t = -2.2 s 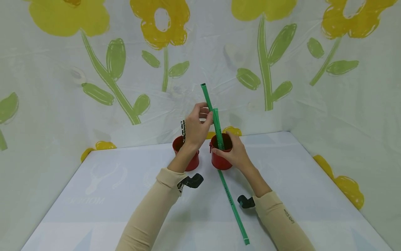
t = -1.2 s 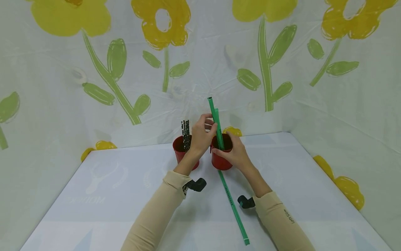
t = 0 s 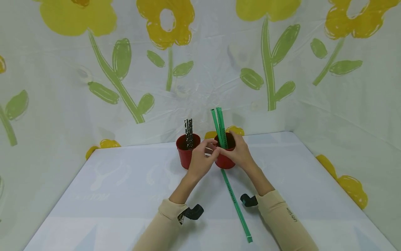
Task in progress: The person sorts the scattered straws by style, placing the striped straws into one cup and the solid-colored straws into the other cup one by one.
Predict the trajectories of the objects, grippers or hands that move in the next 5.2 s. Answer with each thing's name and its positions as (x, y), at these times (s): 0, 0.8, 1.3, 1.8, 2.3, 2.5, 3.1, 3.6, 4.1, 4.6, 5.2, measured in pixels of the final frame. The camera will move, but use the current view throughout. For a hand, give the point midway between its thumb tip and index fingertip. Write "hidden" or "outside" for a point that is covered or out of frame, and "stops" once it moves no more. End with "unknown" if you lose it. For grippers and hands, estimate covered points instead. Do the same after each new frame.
green wrapped straw: (236, 205) (236, 205) (236, 205) (236, 206) (235, 209) (231, 210) (220, 210) (218, 211) (217, 210) (214, 210) (210, 204)
left hand: (217, 146) (222, 166) (226, 173) (228, 180) (226, 185) (225, 184) (224, 187) (223, 187) (223, 187) (223, 186) (221, 180)

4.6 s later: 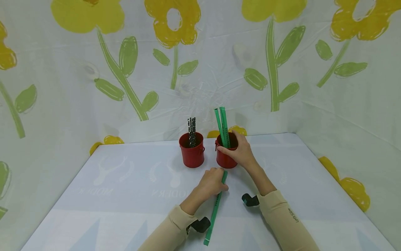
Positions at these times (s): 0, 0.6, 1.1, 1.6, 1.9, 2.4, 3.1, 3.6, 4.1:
green wrapped straw: (216, 208) (212, 202) (214, 196) (220, 184) (221, 168) (221, 150) (219, 126) (221, 110) (225, 128)
left hand: (225, 185) (223, 178) (223, 171) (224, 159) (222, 145) (222, 128) (217, 107) (216, 92) (220, 112)

